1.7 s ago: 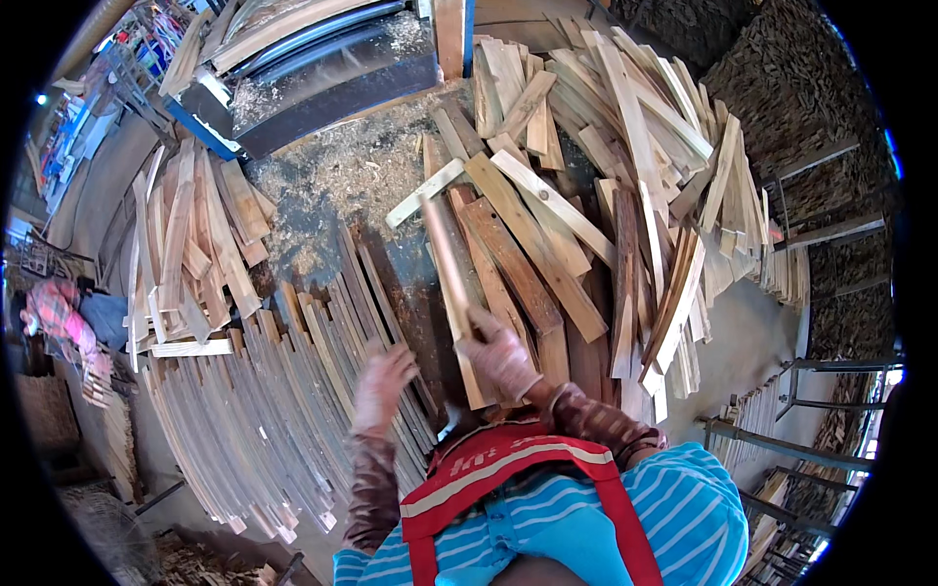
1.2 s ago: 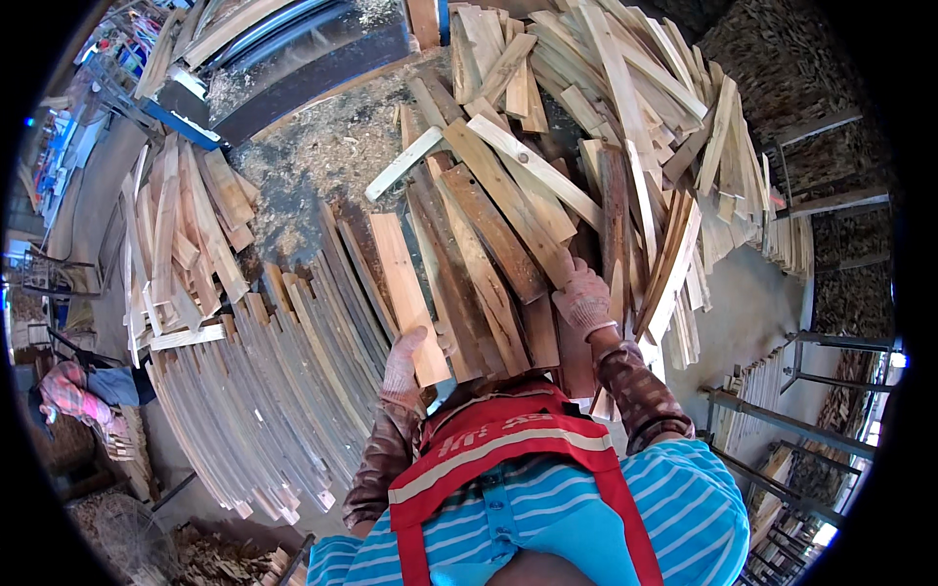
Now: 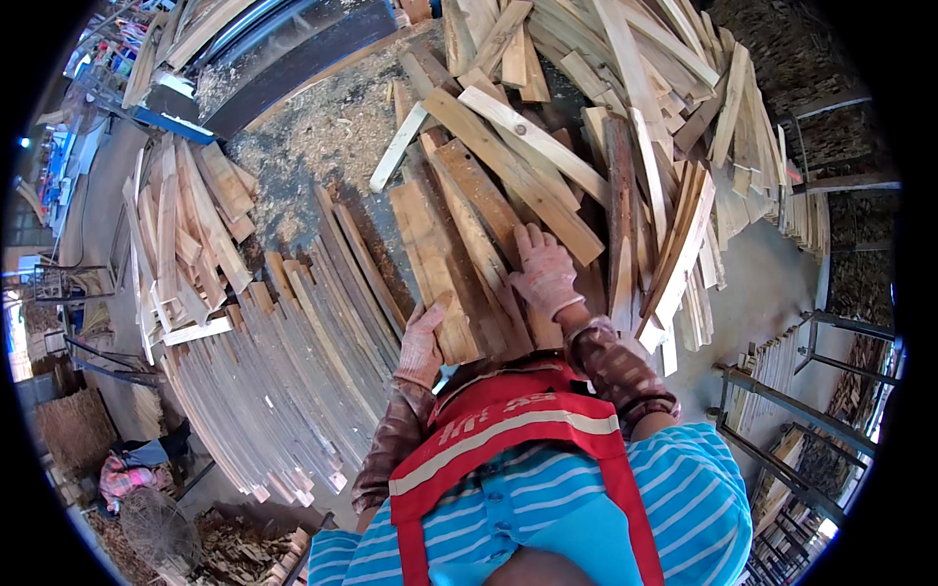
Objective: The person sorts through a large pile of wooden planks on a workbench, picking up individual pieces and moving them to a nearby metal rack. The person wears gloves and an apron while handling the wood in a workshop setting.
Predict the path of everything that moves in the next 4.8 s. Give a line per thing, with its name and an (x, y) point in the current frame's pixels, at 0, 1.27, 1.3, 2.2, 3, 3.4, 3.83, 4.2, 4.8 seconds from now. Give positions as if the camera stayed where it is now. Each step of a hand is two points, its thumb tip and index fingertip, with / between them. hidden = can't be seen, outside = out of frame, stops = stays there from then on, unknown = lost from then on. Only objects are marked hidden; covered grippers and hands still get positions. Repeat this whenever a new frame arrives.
short light wooden plank: (432, 271) (416, 286) (415, 286) (393, 251) (416, 240) (417, 240) (404, 241) (414, 251) (385, 252)
pale plank with a dark knot: (533, 144) (533, 144) (533, 144) (533, 144) (743, 136) (741, 114) stops
reddish-brown plank: (487, 205) (469, 216) (468, 216) (508, 193) (488, 231) (488, 231) (492, 228) (505, 202) (551, 207)
left hand: (443, 303)/(445, 291) (421, 314)/(435, 298) (425, 315)/(436, 298) (417, 284)/(414, 275) (450, 289)/(445, 279) (443, 281)/(436, 275) (417, 295)/(411, 293) (405, 310)/(400, 304) (382, 313)/(377, 305)
right hand: (517, 274)/(523, 229) (481, 315)/(466, 288) (483, 317)/(467, 287) (555, 256)/(568, 225) (748, 205)/(736, 215) (731, 116)/(737, 106) (511, 288)/(537, 244) (540, 265)/(542, 234) (560, 275)/(586, 232)

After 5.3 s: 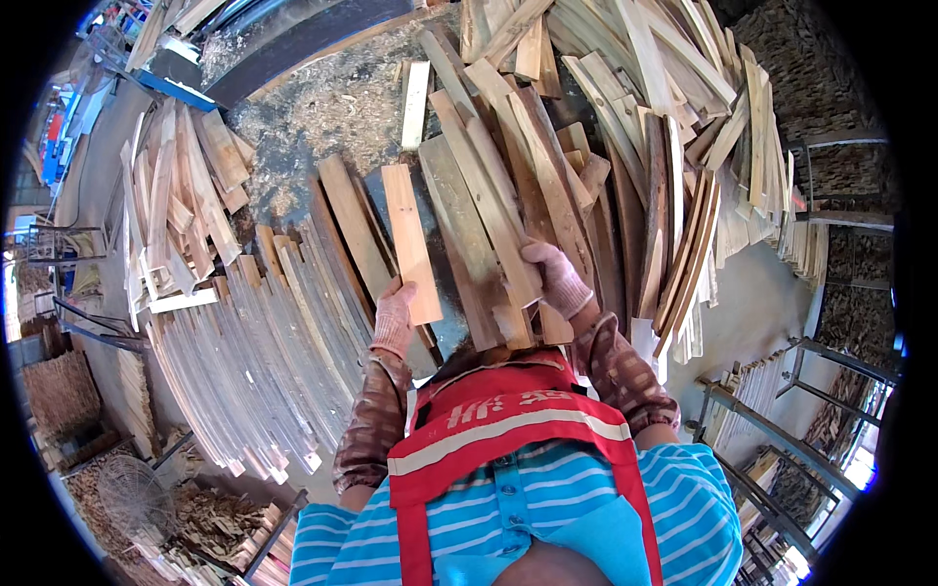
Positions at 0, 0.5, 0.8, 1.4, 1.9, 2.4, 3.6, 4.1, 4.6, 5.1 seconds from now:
short light wooden plank: (412, 243) (466, 207) (474, 228) (536, 188) (563, 236) (763, 269) hidden hidden hidden hidden
bundle of wooden slats: (689, 259) (689, 259) (689, 259) (689, 259) (689, 259) hidden (689, 256) (688, 259) (658, 251) (677, 248)
long tan plank with a knot: (485, 198) (506, 228) (550, 186) (510, 237) (523, 238) (709, 296) hidden hidden hidden hidden
left hand: (413, 283)/(414, 272) (470, 269)/(474, 260) (474, 279)/(463, 249) (483, 304)/(505, 285) (513, 344)/(522, 297) (535, 342)/(541, 292) (376, 300)/(368, 291) (661, 302)/(656, 265) (617, 318)/(623, 279) (614, 313)/(616, 281)
right hand: (523, 250)/(503, 247) (507, 292)/(502, 285) (544, 274)/(576, 242) (525, 279)/(517, 248) (534, 322)/(559, 286) (681, 346)/(676, 310) (684, 279)/(696, 275) (684, 283)/(689, 271) (651, 292)/(652, 287) (643, 275)/(691, 261)

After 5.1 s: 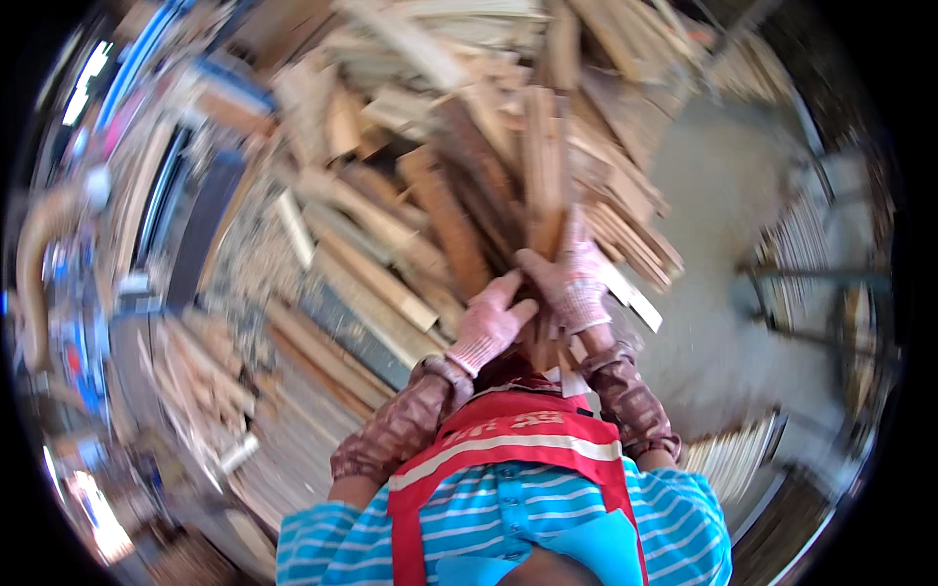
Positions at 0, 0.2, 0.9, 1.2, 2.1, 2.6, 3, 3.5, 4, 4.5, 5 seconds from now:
bundle of wooden slats: (547, 205) (544, 217) (542, 184) (548, 185) (456, 293) (390, 351) (385, 356) (393, 360) (480, 306) (477, 307) (384, 340)
tan wooden plank: hidden (363, 301) (366, 326) (371, 328) (339, 361) (321, 385) (321, 396) (327, 391) (362, 349) (374, 329) (316, 357)
left hand: (530, 305)/(517, 272) (449, 312)/(426, 293) (396, 353)/(393, 339) (392, 355)/(396, 343) (364, 378)/(370, 357) (346, 394)/(349, 378) (330, 408)/(347, 385) (327, 410)/(356, 382) (404, 366)/(395, 370) (429, 335)/(425, 335) (384, 381)/(372, 388)
right hand: (525, 257)/(577, 204) (539, 250)/(586, 199) (547, 237)/(591, 185) (549, 234)/(593, 185) (480, 327)/(491, 262) (412, 377)/(414, 314) (401, 377)/(406, 319) (411, 381)/(416, 323) (499, 359)/(528, 293) (502, 363)/(522, 299) (406, 376)/(410, 314)

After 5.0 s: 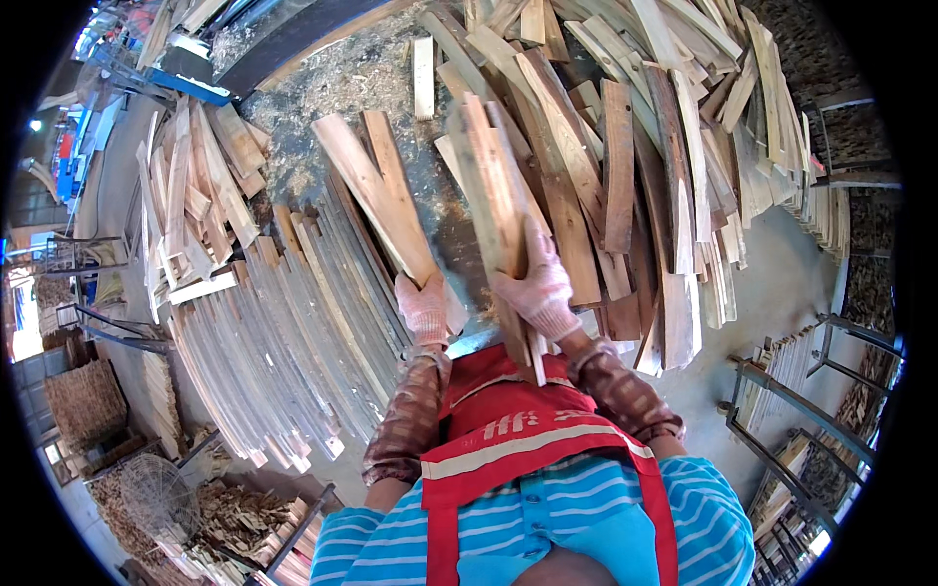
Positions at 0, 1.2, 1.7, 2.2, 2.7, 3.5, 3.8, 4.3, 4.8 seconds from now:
bundle of wooden slats: (501, 227) (454, 254) (455, 261) (455, 281) (458, 260) (455, 269) (456, 267) (468, 265) (464, 266)
tan wooden plank: (381, 212) (427, 249) (407, 258) (417, 261) hidden hidden hidden hidden hidden
left hand: (438, 275)/(416, 277) (462, 317)/(440, 288) (412, 313)/(408, 287) (397, 289)/(418, 274) (454, 268)/(442, 267) (453, 281)/(430, 268) (452, 280)/(436, 271) (442, 296)/(436, 272) (426, 305)/(423, 302)
right hand: (497, 277)/(534, 218) (469, 279)/(491, 259) (477, 291)/(484, 250) (468, 223)/(467, 204) (476, 275)/(494, 263) (476, 288)/(489, 273) (479, 284)/(491, 263) (493, 287)/(492, 276) (502, 279)/(511, 273)

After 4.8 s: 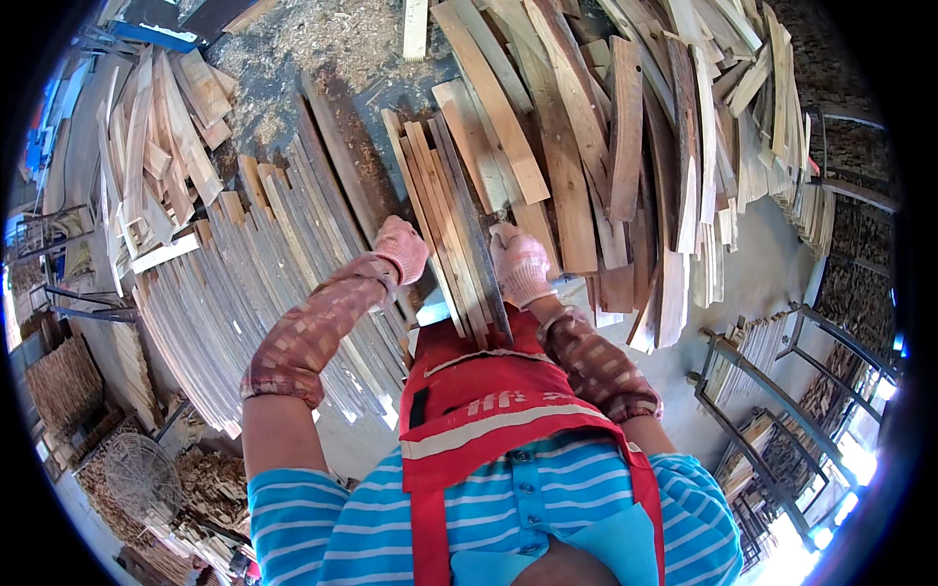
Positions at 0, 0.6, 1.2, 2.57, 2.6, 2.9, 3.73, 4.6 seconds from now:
bundle of wooden slats: (447, 223) (445, 223) (434, 224) (432, 227) (432, 225) (427, 228) (419, 227) (448, 203)
dark bark-edged plank: (469, 223) (465, 217) (521, 200) (666, 163) (666, 163) (666, 163) (666, 163) hidden
short pale wooden plank: hidden hidden (479, 180) (479, 180) (479, 180) (479, 180) hidden (717, 172)
left hand: (405, 264)/(400, 259) (438, 272)/(425, 262) (447, 250)/(407, 235) (428, 241)/(395, 234) (429, 240)/(396, 233) (421, 244)/(397, 237) (432, 205)/(371, 217) (466, 204)/(406, 168)
right hand: (489, 239)/(498, 232) (479, 242)/(492, 243) (538, 211)/(531, 205) (510, 197)/(507, 169) (509, 196)/(504, 166) (490, 193)/(486, 164) (439, 215)/(449, 210) (641, 229)/(656, 200)

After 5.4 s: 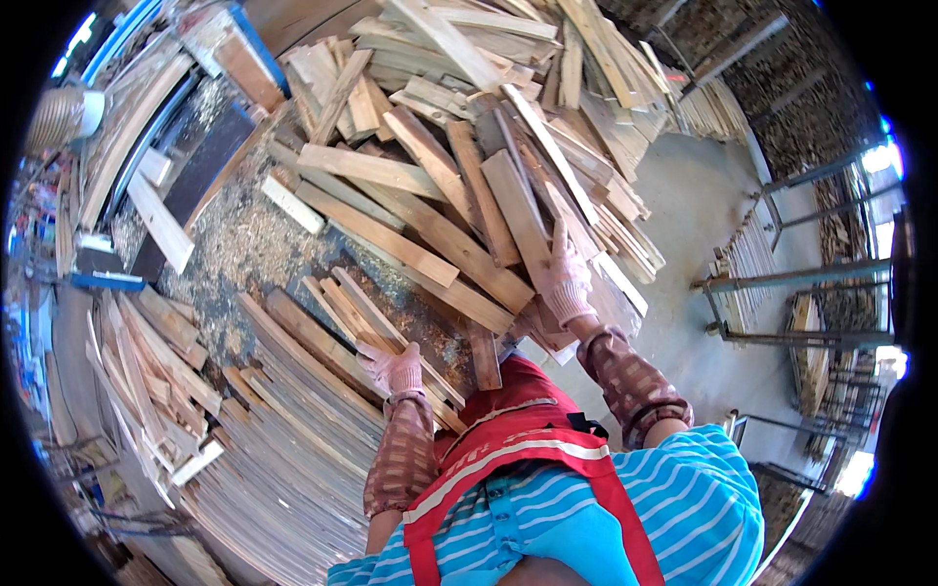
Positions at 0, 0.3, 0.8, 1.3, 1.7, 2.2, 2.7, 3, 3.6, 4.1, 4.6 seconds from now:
bundle of wooden slats: (381, 344) (383, 338) (392, 313) (696, 232) (733, 267) (760, 253) (757, 221) (747, 185) (761, 199) (745, 209) (743, 209)
dark bark-edged plank: hidden hidden (561, 347) (719, 307) (769, 289) (790, 288) (795, 249) (782, 241) (752, 282) (735, 301) (736, 301)
short pale wooden plank: (519, 217) (535, 218) (626, 363) (734, 345) (775, 336) (806, 310) (810, 248) (792, 235) (761, 278) (741, 297) (741, 297)
left hand: (412, 349)/(353, 345) (406, 339)/(372, 330) (420, 329)/(368, 305) (687, 274)/(670, 235) (730, 290)/(720, 261) (757, 281)/(745, 258) (763, 222)/(750, 198) (751, 186)/(740, 164) (766, 201)/(757, 187) (753, 209)/(741, 200) (750, 207)/(740, 200)
right hand: (539, 262)/(558, 229) (539, 250)/(544, 238) (615, 379)/(579, 359) (690, 376)/(711, 341) (727, 363)/(751, 347) (771, 339)/(784, 322) (786, 271)/(782, 263) (772, 238)/(767, 239) (749, 281)/(743, 292) (725, 293)/(730, 311) (727, 294)/(732, 313)

